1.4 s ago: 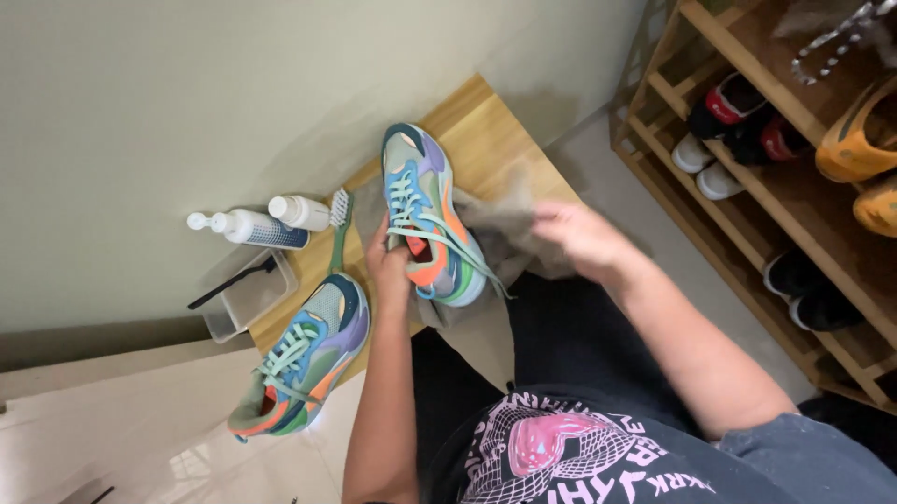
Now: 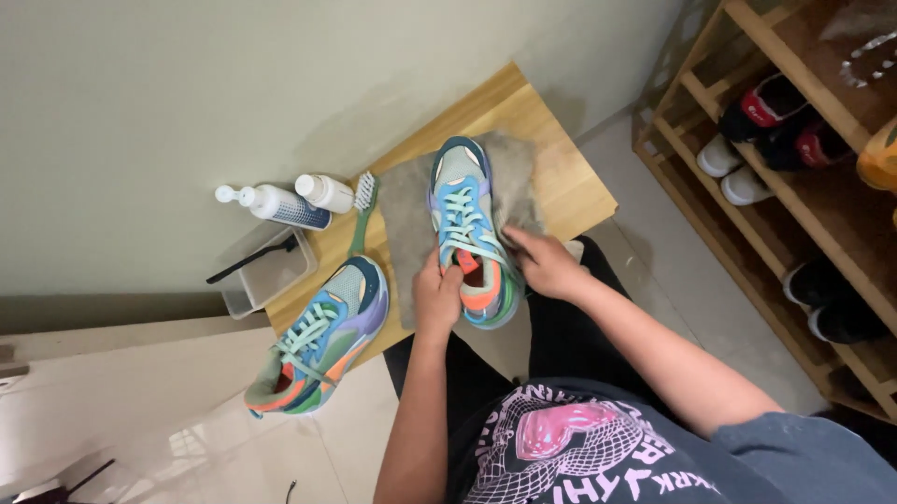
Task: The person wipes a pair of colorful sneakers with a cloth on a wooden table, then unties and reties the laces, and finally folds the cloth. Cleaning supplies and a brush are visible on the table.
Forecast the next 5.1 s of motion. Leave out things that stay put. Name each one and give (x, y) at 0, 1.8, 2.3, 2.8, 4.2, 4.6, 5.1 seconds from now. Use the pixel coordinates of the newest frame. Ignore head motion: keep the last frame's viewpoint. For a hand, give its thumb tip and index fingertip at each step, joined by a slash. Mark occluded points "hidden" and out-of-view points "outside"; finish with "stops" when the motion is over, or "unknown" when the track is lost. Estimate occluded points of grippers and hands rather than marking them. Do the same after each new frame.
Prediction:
gray-brown cloth: (476, 217) (453, 223) (449, 220) (448, 222) (494, 210) (517, 212) (520, 202)
right hand: (522, 251)/(500, 226) (536, 239)/(520, 222) (533, 242)/(518, 222) (534, 240)/(517, 224) (504, 255)/(484, 244) (599, 231)/(579, 219) (495, 242)/(498, 219)

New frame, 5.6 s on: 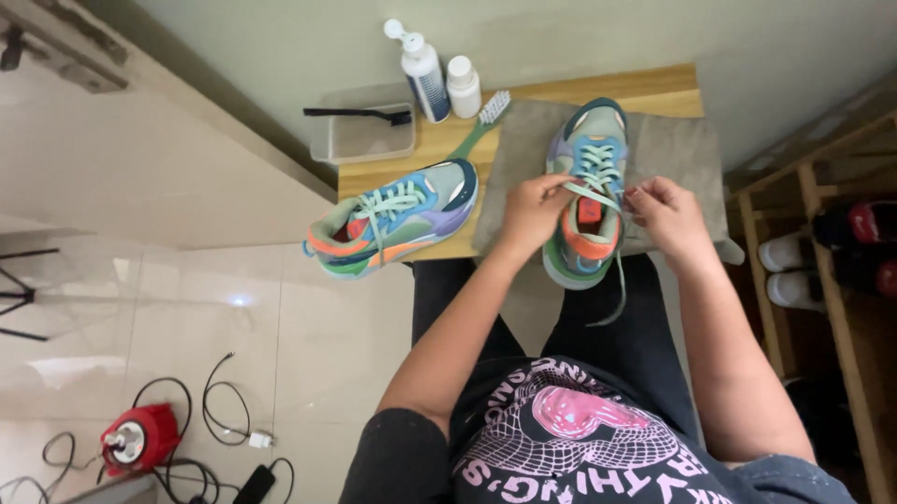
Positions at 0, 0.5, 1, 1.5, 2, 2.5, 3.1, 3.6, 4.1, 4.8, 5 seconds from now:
multicolored sneaker: (589, 192) (585, 202) (590, 214) (597, 220) (595, 227) stops
left hand: (573, 191)/(580, 180) (520, 90)/(531, 83) (593, 39)/(618, 25) (698, 44)/(714, 63) (733, 90)/(727, 79) (792, 126)/(748, 141) (702, 140)/(747, 124) (669, 161)/(685, 152) (682, 172)/(679, 156) (677, 155)/(680, 142) (690, 156)/(705, 137)
right hand: (635, 192)/(631, 199) (754, 156)/(730, 152) (808, 103)/(783, 52) (806, 102)/(817, 71) (787, 110)/(817, 89) (740, 104)/(778, 87) (683, 130)/(722, 119) (686, 129)/(712, 124) (704, 115)/(734, 98) (699, 116)/(729, 97) (694, 118)/(723, 94)

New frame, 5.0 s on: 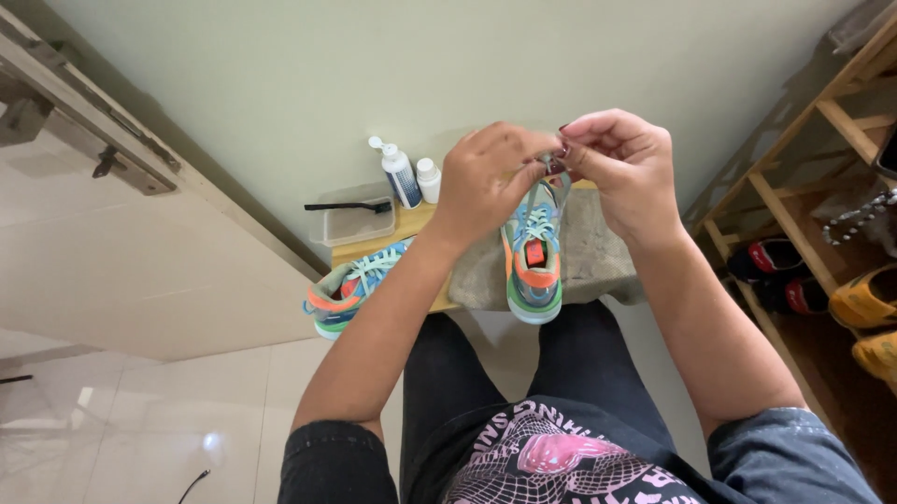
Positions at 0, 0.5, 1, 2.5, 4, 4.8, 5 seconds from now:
left hand: (554, 160)/(555, 146) (512, 136)/(512, 133) (392, 176)/(390, 169) (518, 246)/(516, 239) (526, 257)/(514, 230) stops
right hand: (556, 144)/(568, 131) (602, 110)/(615, 91) (689, 147)/(709, 132) (563, 232)/(558, 233) (533, 242)/(539, 232) (528, 236)/(536, 236) (530, 230)/(533, 235)

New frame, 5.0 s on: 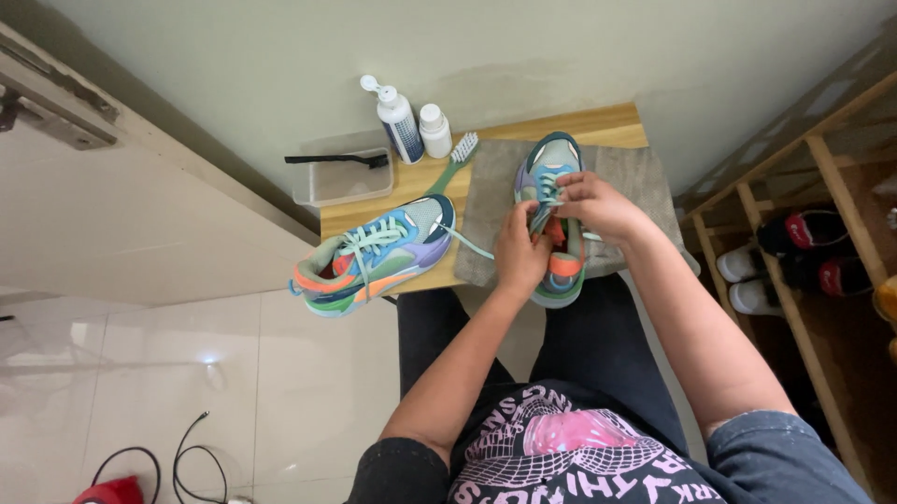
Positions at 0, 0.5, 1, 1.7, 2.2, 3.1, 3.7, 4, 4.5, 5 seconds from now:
left hand: (542, 238)/(537, 206) (541, 224)/(535, 219) (518, 216)/(517, 223) (533, 232)/(536, 235) (550, 232)/(552, 232) (544, 225)/(545, 211) (502, 221)/(508, 221) (538, 213)/(541, 212) (550, 193)/(550, 188) (553, 192)/(551, 172)
right hand: (555, 209)/(557, 213) (582, 207)/(586, 214) (602, 215)/(603, 224) (596, 223)/(600, 231) (584, 224)/(589, 231) (583, 222)/(573, 208) (610, 221)/(606, 225) (582, 204)/(578, 212) (575, 189)/(568, 174) (574, 200)/(573, 176)

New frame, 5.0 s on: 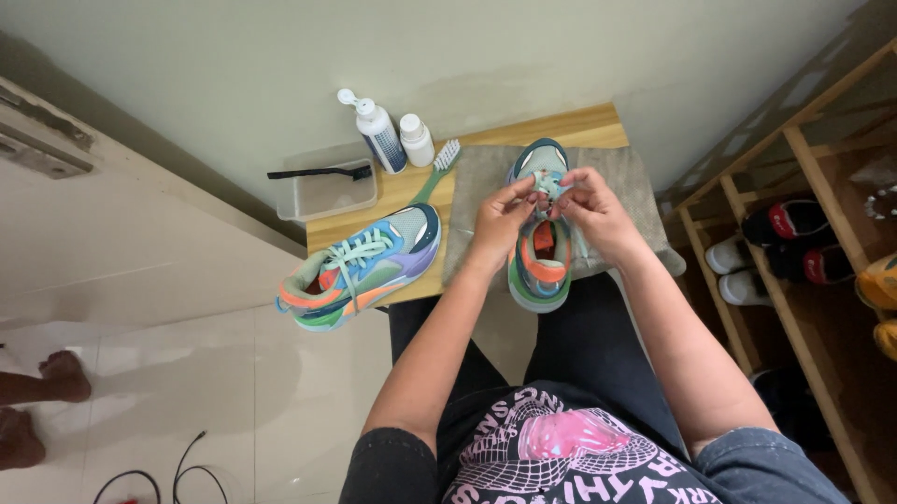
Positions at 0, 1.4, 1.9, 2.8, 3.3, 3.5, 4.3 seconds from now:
left hand: (538, 195)/(534, 175) (552, 214)/(552, 217) (555, 225)/(555, 231) (541, 237)/(548, 219) (540, 248)/(539, 226) (542, 248)/(542, 221) (549, 255)/(548, 233)
right hand: (558, 202)/(557, 178) (560, 196)/(557, 172) (555, 188)/(560, 161) (560, 196)/(553, 183) (558, 172)/(557, 169) stops

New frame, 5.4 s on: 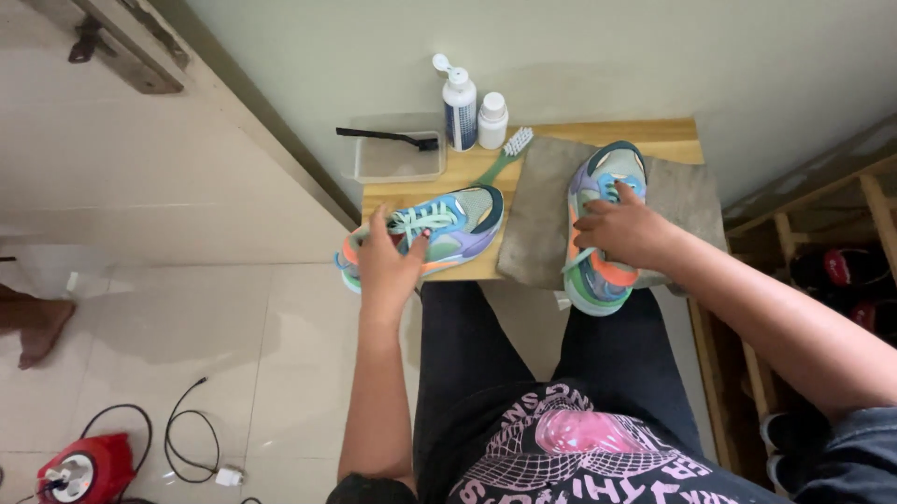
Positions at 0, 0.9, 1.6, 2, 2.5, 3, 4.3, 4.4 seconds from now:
multicolored sneaker: (604, 227) (593, 228) (589, 222) (586, 220) (602, 226) (602, 226) (589, 214) (587, 214)
multicolored sneaker: (425, 237) (427, 243) (427, 245) (428, 248) (526, 179) (711, 194) (654, 210) (655, 212)
left hand: (427, 238)/(386, 207) (432, 248)/(400, 216) (411, 217)/(384, 203) (404, 220)/(387, 205) (448, 222)/(460, 178) (686, 204)/(691, 172) (599, 241)/(562, 204) (596, 242)/(560, 203)
right hand: (610, 250)/(585, 243) (590, 238)/(567, 221) (614, 241)/(620, 184) (607, 233)/(636, 190) (661, 231)/(682, 187) (747, 217)/(773, 173) (699, 238)/(685, 194) (701, 241)/(685, 195)

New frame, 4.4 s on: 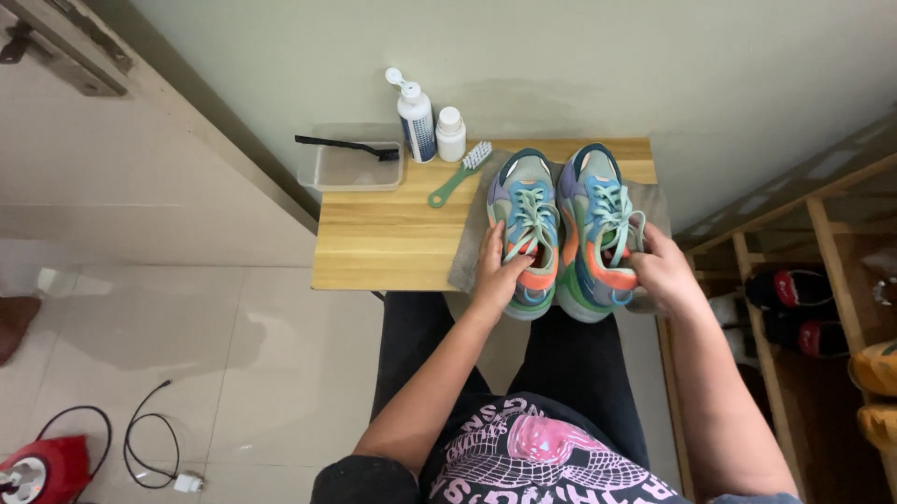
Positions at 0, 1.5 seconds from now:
left hand: (533, 260)/(504, 220) (491, 265)/(486, 237)
right hand: (632, 263)/(620, 217) (824, 261)/(839, 230)

